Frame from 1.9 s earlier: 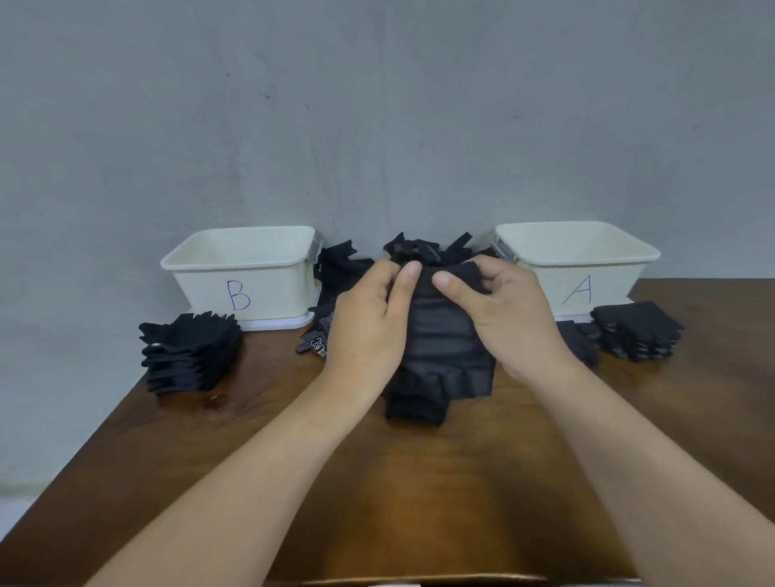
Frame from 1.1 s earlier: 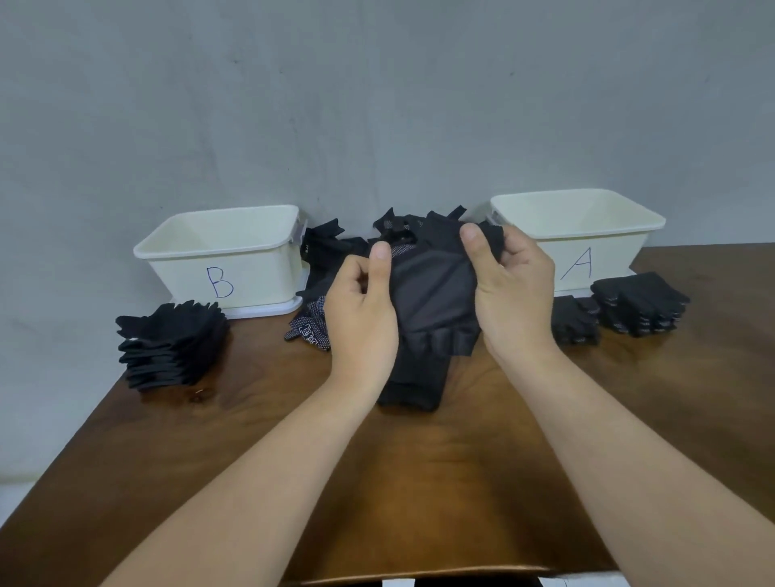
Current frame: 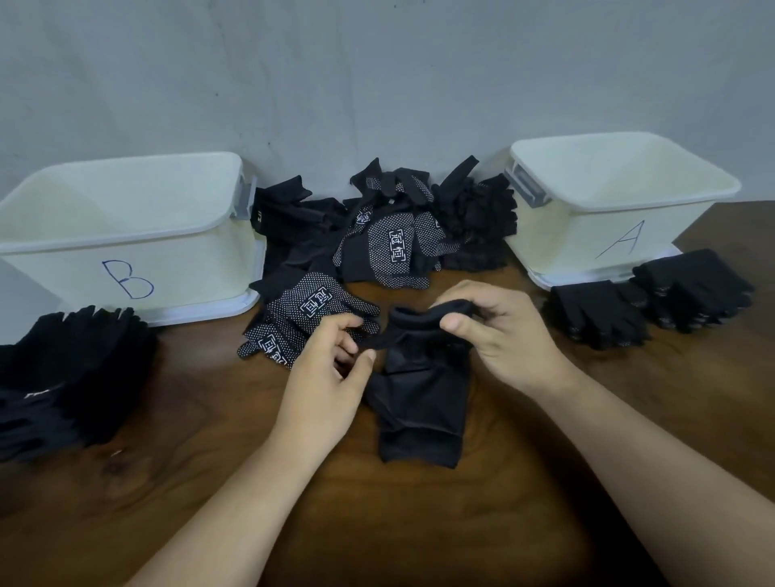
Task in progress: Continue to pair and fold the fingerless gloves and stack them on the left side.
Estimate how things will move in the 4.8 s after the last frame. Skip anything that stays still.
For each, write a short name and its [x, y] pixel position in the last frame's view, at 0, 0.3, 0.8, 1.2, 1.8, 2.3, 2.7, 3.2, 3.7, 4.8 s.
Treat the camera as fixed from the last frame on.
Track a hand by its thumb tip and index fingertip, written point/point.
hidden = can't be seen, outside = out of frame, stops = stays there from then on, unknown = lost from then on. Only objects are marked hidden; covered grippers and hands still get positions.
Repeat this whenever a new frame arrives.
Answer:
black fingerless glove with 5.11 strap: [424, 339] [418, 389] [424, 394] [422, 391] [424, 387] [420, 382] [420, 385] [435, 397] stops
left hand: [371, 353]/[364, 323] [355, 357]/[372, 344] [360, 397]/[361, 368] [374, 411]/[375, 369] [377, 404]/[377, 373] [380, 405]/[374, 359] [376, 404]/[370, 365] [417, 356]/[441, 338] [436, 399]/[434, 348] [463, 427]/[429, 342]
right hand: [435, 318]/[430, 311] [439, 397]/[432, 377] [474, 366]/[468, 363] [467, 376]/[461, 358] [463, 368]/[458, 346] [427, 419]/[413, 397] [422, 434]/[408, 409] [453, 381]/[450, 347] [437, 427]/[436, 358] [461, 364]/[470, 360]

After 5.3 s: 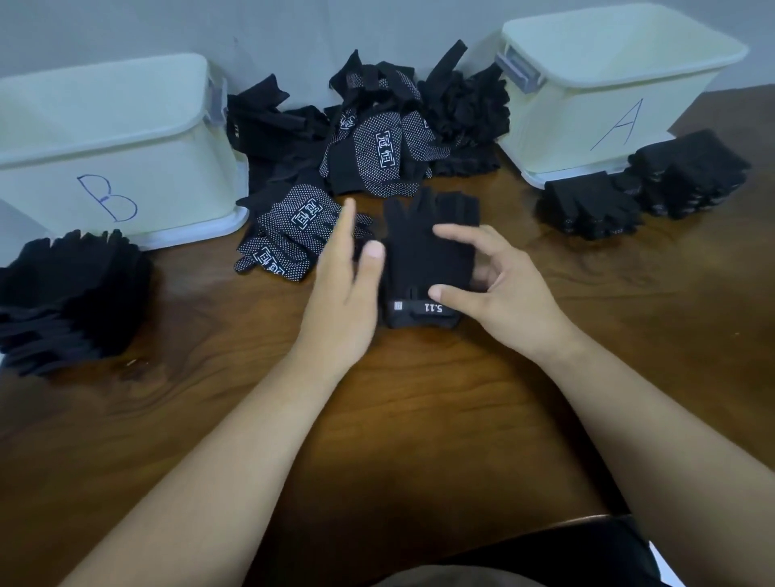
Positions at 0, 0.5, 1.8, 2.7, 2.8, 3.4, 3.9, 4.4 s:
black fingerless glove with 5.11 strap: [427, 258] [433, 238] outside [53, 261] [52, 260] [45, 258] stops
black fingerless glove: [423, 322] [425, 310] [25, 282] hidden hidden hidden hidden hidden
black glove with white grip dots: [304, 215] [304, 215] [304, 215] [304, 215] [304, 215] [304, 215] [304, 215] [388, 232]
left hand: [376, 243]/[349, 205] [396, 247]/[367, 183] outside outside/[13, 247] outside/[11, 246] [46, 237]/[43, 213] [291, 253]/[288, 234] [285, 265]/[281, 238]
right hand: [434, 294]/[435, 236] [438, 287]/[452, 204] [2, 257]/[40, 212] [41, 282]/[77, 236] [47, 279]/[76, 237] [171, 214]/[157, 201] [376, 274]/[357, 251] [439, 244]/[450, 251]

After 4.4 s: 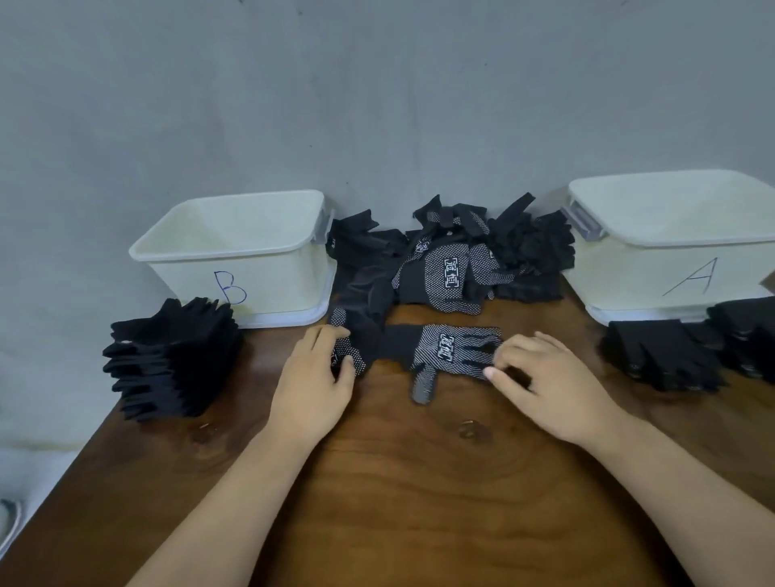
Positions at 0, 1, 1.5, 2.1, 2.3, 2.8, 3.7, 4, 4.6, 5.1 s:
black glove with white grip dots: [441, 349] [447, 382] [442, 397] [444, 412] stops
black glove with white grip dots: [421, 244] [421, 244] [421, 244] [421, 244] [421, 244] [421, 244] [421, 244] [420, 247] [401, 188] [450, 205]
left hand: [346, 361]/[347, 337] [426, 409]/[441, 396] [421, 418]/[444, 396] [434, 429]/[424, 363] [435, 413]/[426, 357] [495, 398]/[472, 343] [419, 327]/[428, 323] [415, 318]/[416, 324] [409, 312]/[402, 326] [383, 273]/[391, 273]
right hand: [489, 367]/[500, 376] [499, 364]/[485, 349] [474, 395]/[454, 361] [468, 424]/[455, 357] [486, 370]/[479, 325] [514, 349]/[499, 325] [489, 298]/[478, 276] [443, 239]/[429, 226] [409, 161]/[423, 164] [417, 173]/[440, 176]

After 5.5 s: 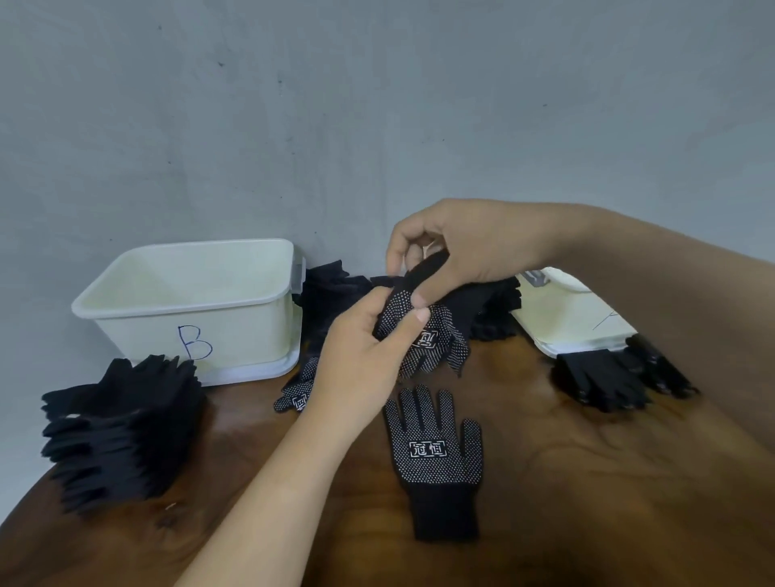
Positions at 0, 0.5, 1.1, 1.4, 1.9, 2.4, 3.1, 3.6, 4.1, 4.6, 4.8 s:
black glove with white grip dots: [418, 317] [407, 318] [407, 330] [421, 332] [440, 335] [425, 375] [430, 430] [435, 415] [445, 417] [447, 431] [446, 430]
left hand: [422, 308]/[423, 293] [403, 292]/[411, 286] [375, 269]/[379, 309] [387, 274]/[388, 319] [367, 352]/[374, 369] [360, 411]/[362, 422] [382, 401]/[372, 420] [388, 412]/[396, 411] [410, 436]/[401, 397] [395, 428]/[409, 414] [408, 453]/[424, 442]
right hand: [417, 303]/[398, 278] [411, 265]/[401, 247] [422, 249]/[404, 275] [439, 249]/[430, 283] [457, 272]/[440, 284] [437, 332]/[420, 331] [465, 475]/[423, 443] [452, 446]/[427, 424] [466, 441]/[441, 417] [468, 466]/[435, 452] [464, 456]/[434, 440]

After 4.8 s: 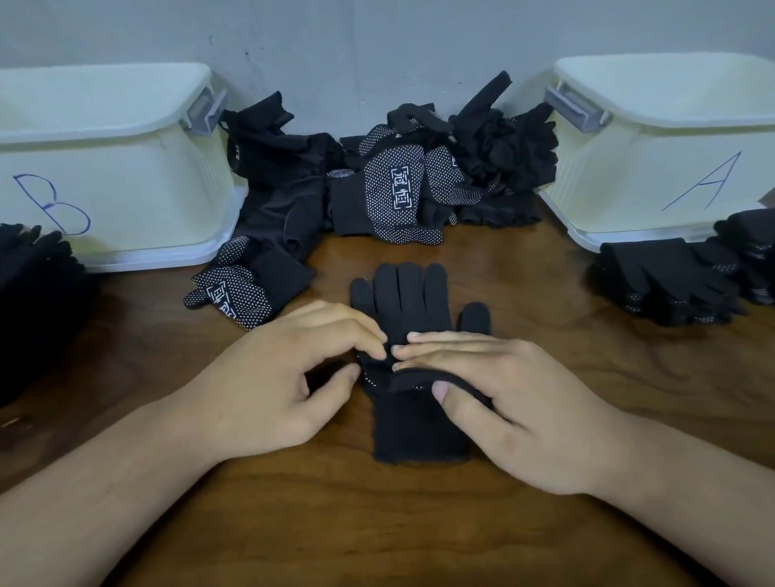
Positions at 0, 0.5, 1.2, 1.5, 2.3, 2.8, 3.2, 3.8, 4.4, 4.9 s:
black glove with white grip dots: [409, 339] [415, 371] [415, 371] [415, 371] [410, 350] [410, 366] [408, 371] [422, 370] [422, 372] [408, 368]
left hand: [355, 369]/[381, 355] [367, 359]/[379, 359] [419, 411]/[395, 292] [415, 396]/[393, 287] [364, 382]/[385, 375] [361, 381]/[374, 380] [373, 385]/[386, 396] [415, 436]/[419, 374] [433, 440]/[433, 354] [357, 368]/[383, 355]
right hand: [434, 378]/[395, 353] [464, 308]/[445, 282] [396, 346]/[379, 276] [425, 291]/[406, 254] [446, 383]/[441, 393] [452, 390]/[431, 378] [440, 438]/[429, 414] [484, 327]/[486, 328] [454, 346]/[446, 322] [441, 421]/[426, 382]

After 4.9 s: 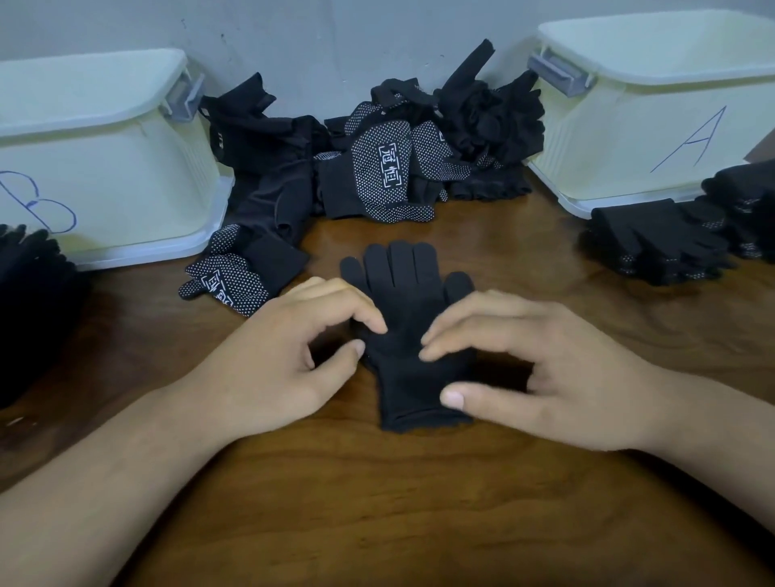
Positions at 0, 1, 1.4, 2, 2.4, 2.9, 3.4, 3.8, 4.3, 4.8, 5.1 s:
black glove with white grip dots: hidden hidden hidden hidden hidden hidden hidden hidden [437, 357] [428, 354] [459, 344]
black glove with white grip dots: [408, 338] [408, 334] [400, 319] [436, 335] [431, 324] [420, 323] [420, 333] [422, 329] [434, 322] [426, 296] [452, 282]
left hand: [358, 344]/[383, 330] [387, 367]/[373, 375] [403, 381]/[374, 373] [406, 345]/[389, 350] [406, 335]/[393, 281] [398, 328]/[366, 263] [397, 343]/[398, 328] [411, 343]/[401, 333] [401, 325]/[424, 297] [396, 336]/[405, 253] [412, 326]/[420, 247]
right hand: [444, 387]/[427, 352] [443, 403]/[447, 396] [447, 363]/[442, 347] [460, 343]/[452, 346] [453, 323]/[472, 354] [446, 304]/[473, 262] [446, 322]/[406, 309] [422, 351]/[414, 332] [463, 301]/[448, 257] [480, 286]/[451, 267] [478, 294]/[463, 252]

